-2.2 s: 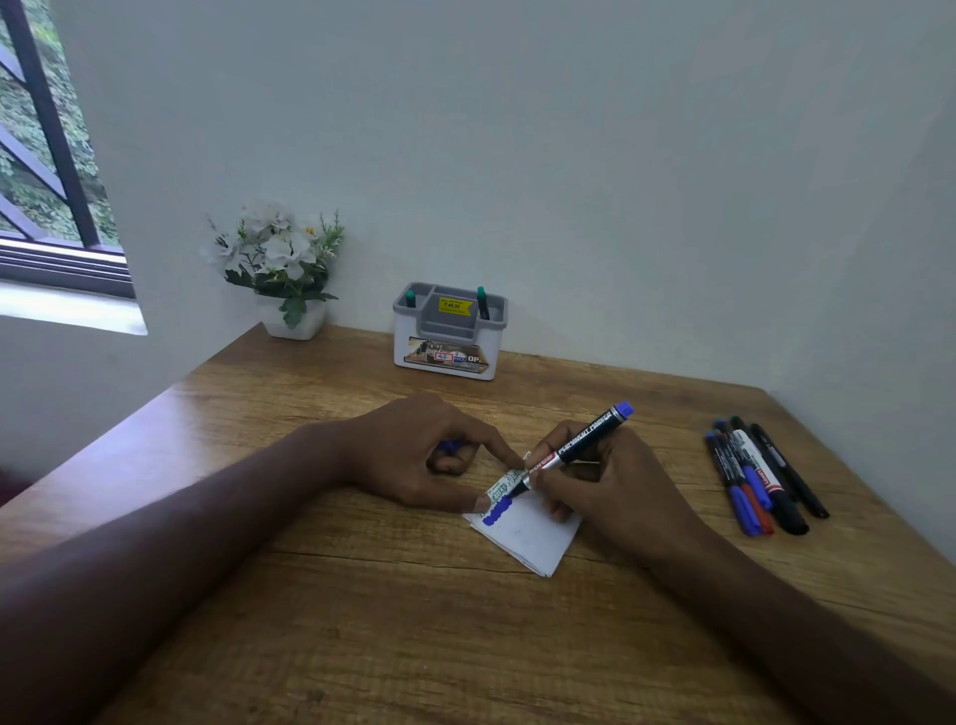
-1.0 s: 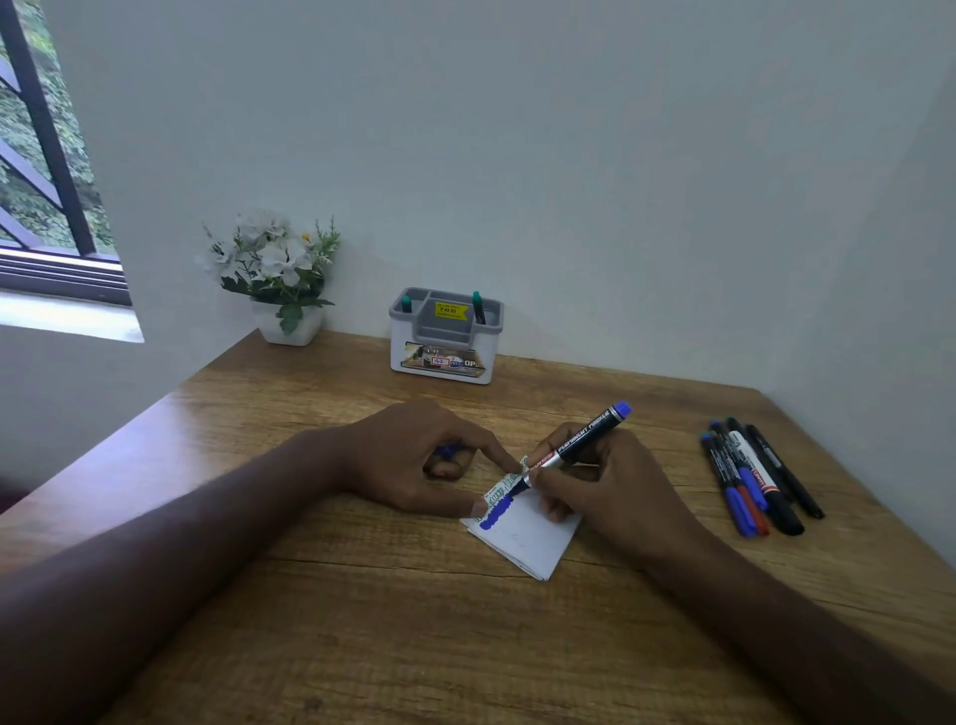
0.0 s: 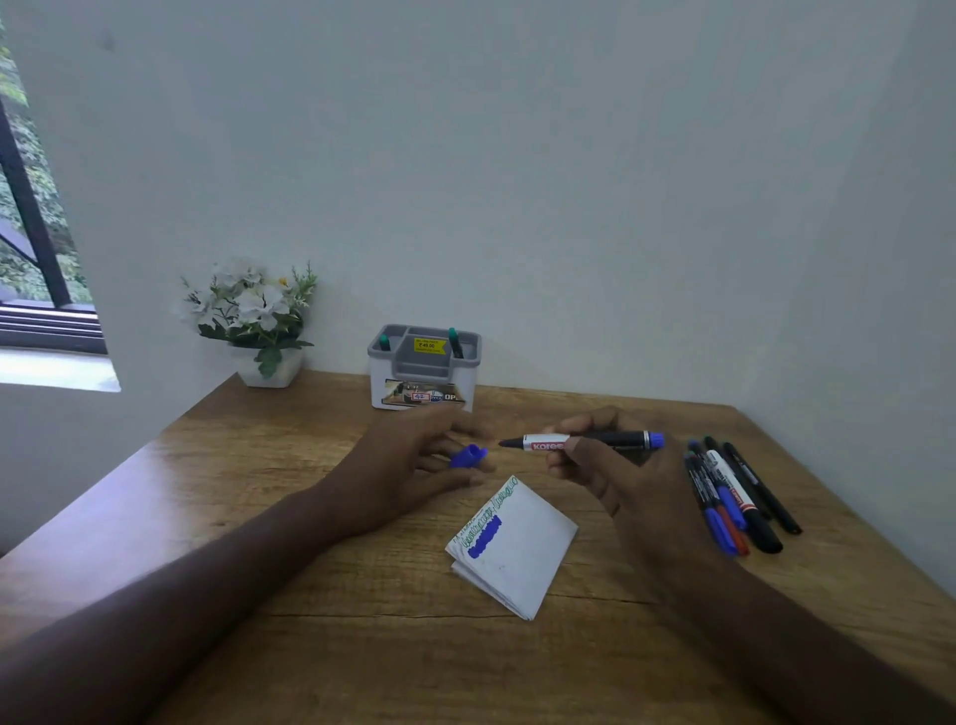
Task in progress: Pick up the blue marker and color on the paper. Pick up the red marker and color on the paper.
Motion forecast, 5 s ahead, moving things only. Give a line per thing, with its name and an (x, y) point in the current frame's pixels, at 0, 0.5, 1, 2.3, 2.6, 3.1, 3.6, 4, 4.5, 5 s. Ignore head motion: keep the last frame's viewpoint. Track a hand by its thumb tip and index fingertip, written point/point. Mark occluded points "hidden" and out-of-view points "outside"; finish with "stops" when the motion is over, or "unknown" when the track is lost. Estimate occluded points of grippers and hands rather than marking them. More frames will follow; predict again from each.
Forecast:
thick blue marker: (583, 441) (553, 455) (536, 452) (460, 392) (451, 277) (471, 316) (473, 350) stops
thick blue marker cap: (468, 457) (468, 462) (468, 460) (463, 431) (466, 315) hidden hidden hidden hidden hidden
thin blue marker with teal end: (708, 505) (708, 505) (708, 505) (708, 505) (708, 505) (708, 505) (672, 492) (646, 482) (616, 471) (554, 440)
thin blue marker cap: (721, 534) (721, 534) (721, 534) (721, 534) (721, 534) (721, 534) (720, 540) (718, 545) (614, 505) (501, 461)
left hand: (477, 475)/(491, 425) (474, 471)/(489, 441) (475, 471)/(488, 443) (467, 414)/(457, 332) (454, 292)/(440, 210) (466, 309)/(482, 295) (511, 418)/(513, 397) (499, 510)/(518, 482) (488, 507)/(507, 481) (506, 465)/(518, 444)
right hand: (570, 442)/(564, 429) (552, 455)/(549, 440) (543, 458)/(543, 443) (506, 463)/(537, 405) (513, 462)/(543, 407) (515, 459)/(536, 422) (632, 455)/(625, 474) (702, 470)/(697, 483) (627, 489)/(618, 451) (541, 443)/(538, 427)

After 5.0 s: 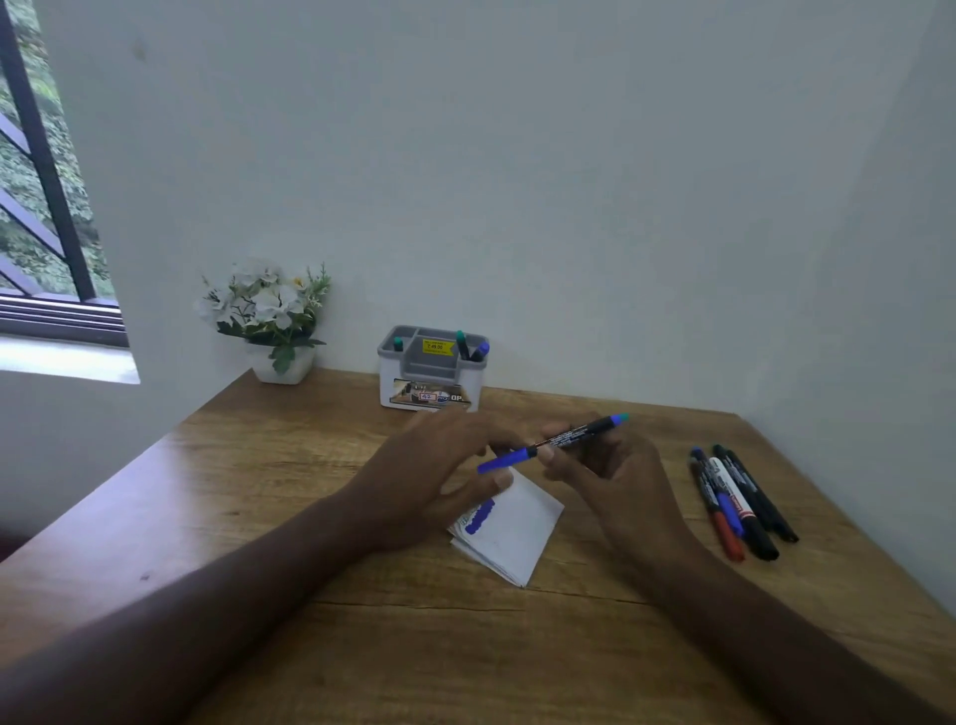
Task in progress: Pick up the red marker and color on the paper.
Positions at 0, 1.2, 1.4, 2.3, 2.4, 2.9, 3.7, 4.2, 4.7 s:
thin blue marker with teal end: (556, 442) (579, 425) (575, 449) (571, 463) (567, 468) (564, 471) (570, 467) stops
left hand: (508, 465)/(521, 445) (493, 507)/(508, 461) (491, 529)/(512, 477) stops
right hand: (543, 445)/(541, 429) (573, 417)/(555, 426) (541, 460)/(540, 450) (521, 484)/(522, 485) (517, 488)/(519, 490) (517, 492)/(516, 494) (520, 489)/(521, 490) (523, 485)/(524, 486) (525, 482)/(526, 482)

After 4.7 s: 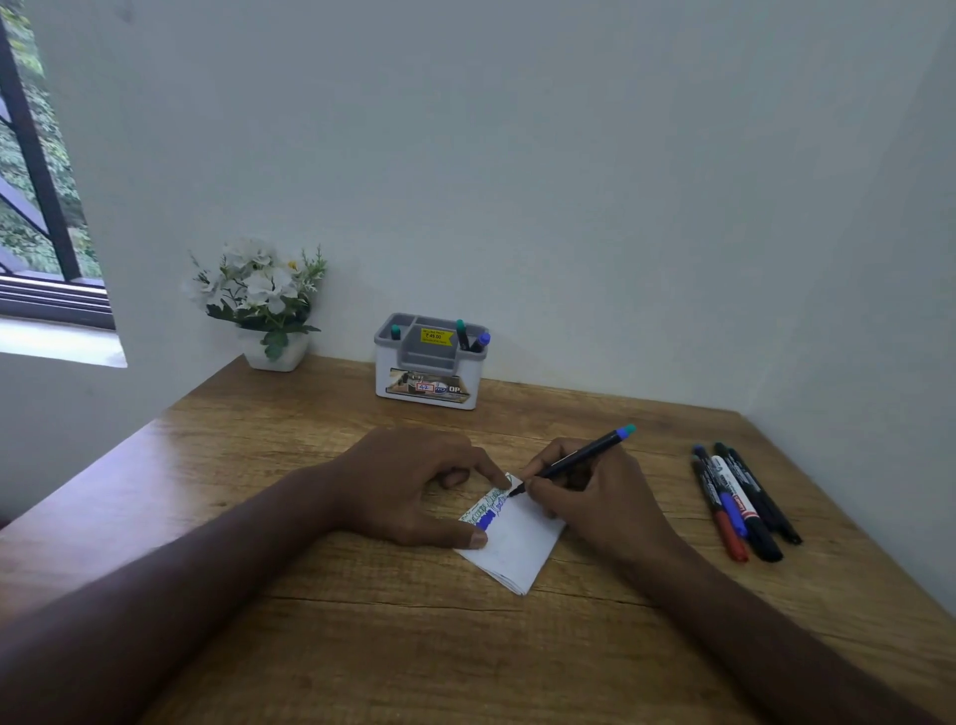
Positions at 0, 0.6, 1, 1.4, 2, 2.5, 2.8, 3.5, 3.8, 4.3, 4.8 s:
thin blue marker with teal end: (572, 460) (576, 457) (581, 454) (582, 453) (626, 432) (591, 438) (578, 447) (535, 447) (533, 439) (370, 261) (390, 331)
thin blue marker cap: hidden hidden hidden hidden (459, 434) (473, 436) (467, 433) (480, 456) (488, 447) (389, 292) hidden
left hand: (488, 531)/(510, 471) (486, 532)/(508, 473) (486, 532)/(508, 475) (486, 532)/(508, 475) (472, 453)/(491, 447) (467, 444)/(495, 420) (475, 445)/(485, 420) (495, 465)/(506, 443) (502, 447)/(509, 424) (387, 260)/(385, 264) (421, 321)/(397, 279)
right hand: (524, 477)/(525, 477) (527, 473)/(531, 475) (531, 470)/(538, 471) (534, 467)/(538, 465) (573, 435)/(575, 425) (563, 438)/(562, 427) (562, 442)/(549, 433) (519, 452)/(529, 447) (511, 448)/(534, 421) (534, 460)/(535, 446) (545, 457)/(541, 446)

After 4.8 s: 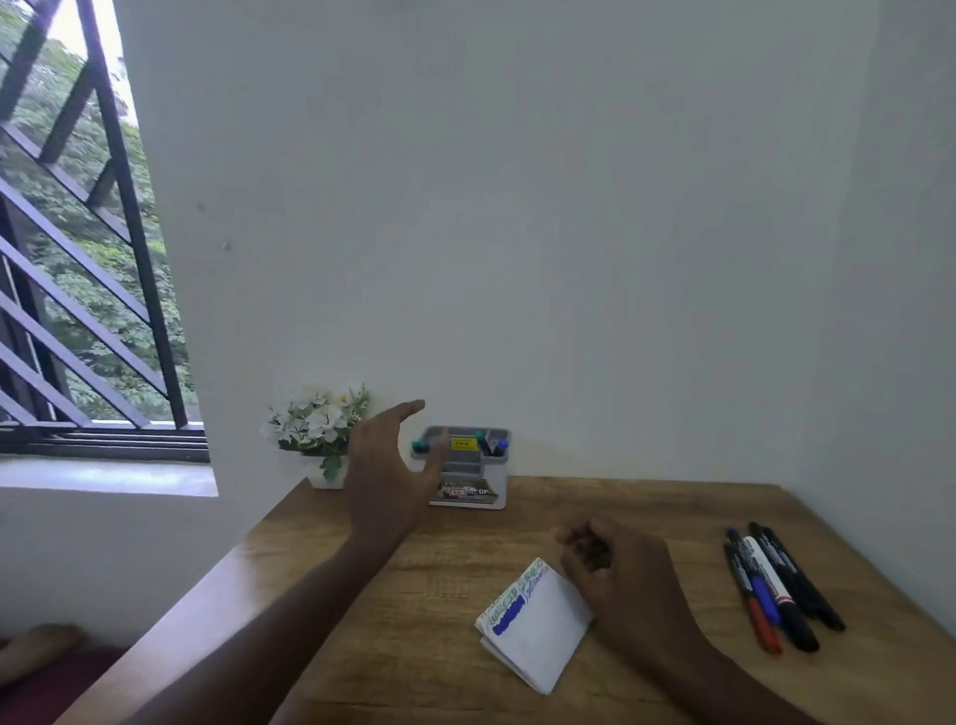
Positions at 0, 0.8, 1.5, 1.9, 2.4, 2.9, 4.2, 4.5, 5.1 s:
red marker with teal end: (750, 596) (673, 582) (605, 569) (556, 543) (541, 540) (547, 544) (556, 600) stops
red marker cap: (763, 626) hidden hidden (509, 565) hidden hidden hidden hidden hidden
thin blue marker with teal end: (753, 576) (608, 522) (576, 554) stops
left hand: (442, 439)/(419, 407) (499, 554)/(497, 526) (517, 590)/(533, 571) (501, 527)/(513, 505) (527, 548)/(533, 550) (521, 558)/(545, 537) (500, 622)/(522, 576) (500, 623)/(522, 581) (498, 622)/(520, 583)
right hand: (561, 554)/(555, 543) (601, 529)/(619, 494) (615, 568)/(615, 563) (541, 548)/(551, 532) (530, 536)/(515, 529) (527, 543)/(510, 562) (527, 623)/(517, 624) (519, 623)/(515, 628) (523, 616)/(520, 624)

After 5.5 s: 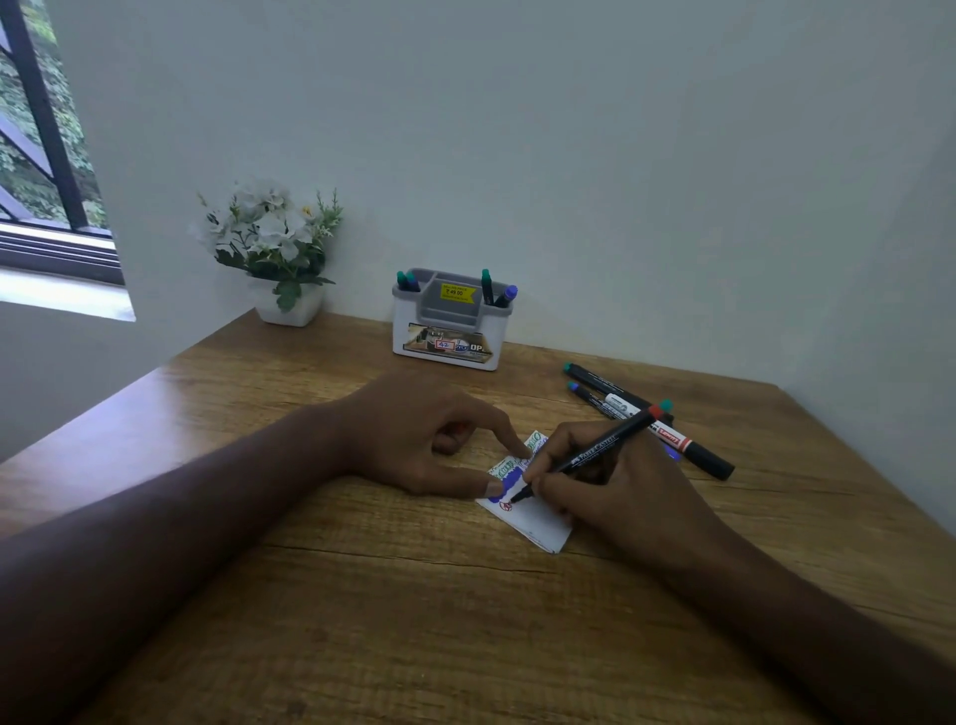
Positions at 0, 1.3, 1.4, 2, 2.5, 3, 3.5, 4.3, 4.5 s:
red marker with teal end: (592, 453) (594, 447) (596, 448) (596, 448) (598, 444) (603, 440) (602, 439) (646, 404) (642, 403)
red marker cap: hidden hidden hidden hidden hidden hidden hidden (480, 371) (501, 386)
left hand: (501, 477)/(526, 440) (499, 478)/(527, 441) (501, 477)/(529, 441) (501, 478)/(529, 442) (502, 477)/(527, 439) (501, 478)/(525, 440) (500, 478)/(524, 438) (483, 388)/(523, 354) (492, 401)/(520, 403)
right hand: (530, 475)/(529, 480) (536, 468)/(538, 475) (535, 468)/(536, 475) (539, 466)/(537, 470) (540, 462)/(541, 467) (547, 459)/(546, 463) (547, 455)/(548, 458) (586, 410)/(587, 397) (622, 396)/(590, 387)

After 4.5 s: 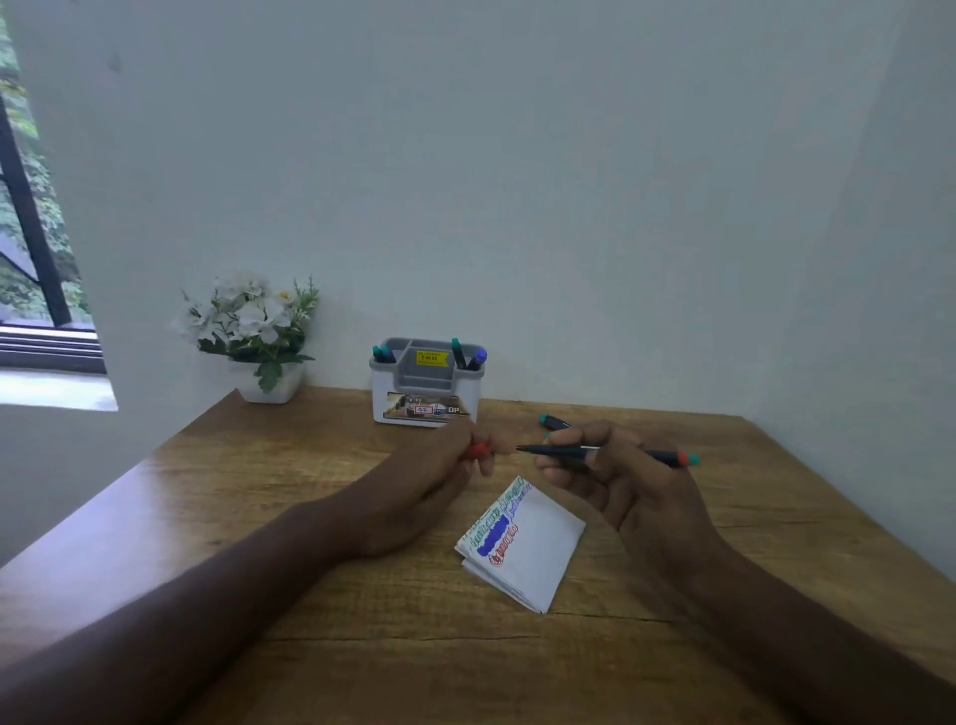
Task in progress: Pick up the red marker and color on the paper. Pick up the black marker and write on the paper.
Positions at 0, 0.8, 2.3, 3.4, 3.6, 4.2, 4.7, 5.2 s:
red marker with teal end: (609, 454) (592, 451) (451, 260) (478, 346) stops
red marker cap: (476, 450) (484, 454) (462, 304) hidden hidden hidden hidden hidden
thin blue marker with teal end: (587, 462) (587, 462) (587, 462) (587, 462) (585, 464) (554, 458) (559, 447) (556, 449)
left hand: (469, 465)/(495, 465) (484, 465)/(501, 463) (464, 278)/(463, 299) (482, 455)/(478, 447) (488, 459)/(481, 454) (525, 474)/(532, 434) (505, 462)/(517, 448) (524, 467)/(526, 458)
right hand: (588, 451)/(557, 447) (577, 445)/(568, 444) (535, 458)/(536, 448) (612, 469)/(601, 463) (599, 475)/(585, 456) (526, 472)/(538, 455) (531, 457)/(537, 435) (533, 454)/(521, 455)

